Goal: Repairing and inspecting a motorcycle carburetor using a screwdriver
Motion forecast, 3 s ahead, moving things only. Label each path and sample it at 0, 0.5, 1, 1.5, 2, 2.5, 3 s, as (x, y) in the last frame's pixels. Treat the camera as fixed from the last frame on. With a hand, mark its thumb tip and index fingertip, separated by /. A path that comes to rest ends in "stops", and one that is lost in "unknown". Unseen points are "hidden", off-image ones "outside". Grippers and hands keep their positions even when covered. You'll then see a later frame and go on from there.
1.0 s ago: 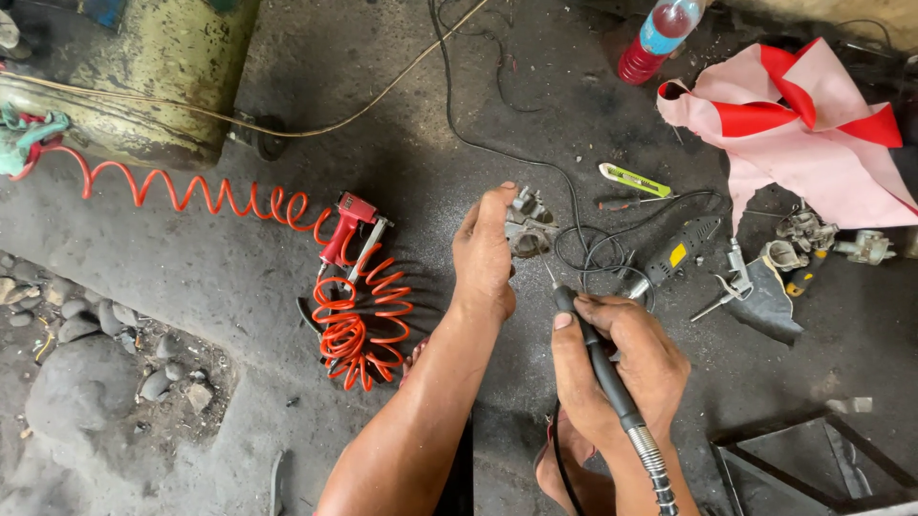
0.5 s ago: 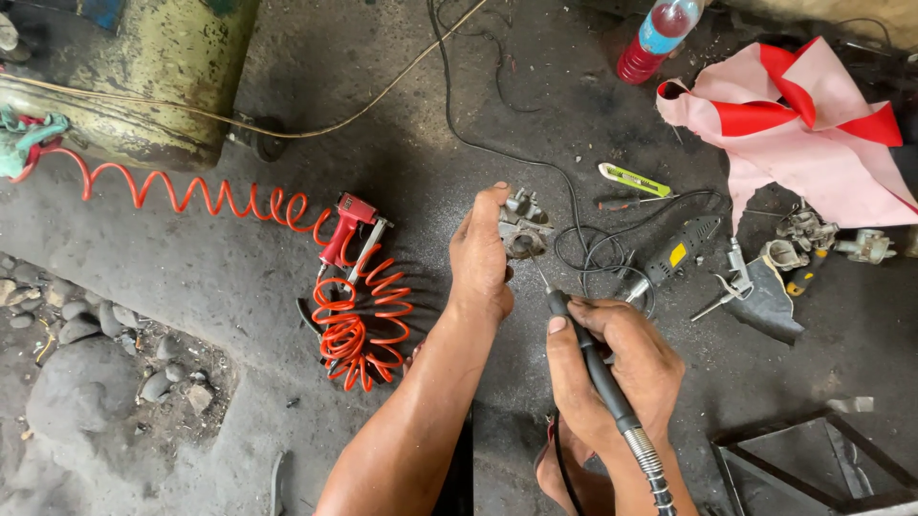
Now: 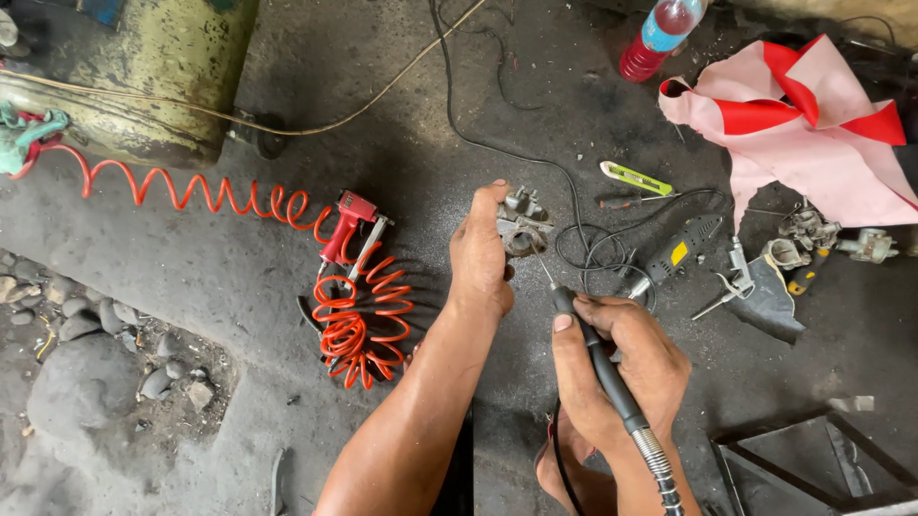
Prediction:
grey metal carburetor body: (522, 224) (521, 224) (520, 222) (519, 223) (514, 223) (508, 223) (503, 224)
black rotary tool handpiece with flexible shaft: (600, 364) (600, 366) (603, 360) (589, 360) (584, 362) (581, 363) (573, 365)
left hand: (503, 186)/(509, 185) (502, 186)/(509, 188) (497, 186)/(506, 188) (494, 185)/(504, 194) (487, 189)/(503, 204) (475, 200)/(489, 204) (470, 205)/(489, 213)
right hand: (565, 320)/(577, 317) (565, 323)/(578, 320) (565, 319)/(575, 318) (555, 321)/(567, 317) (553, 321)/(566, 320) (547, 323)/(559, 316) (542, 324)/(554, 319)

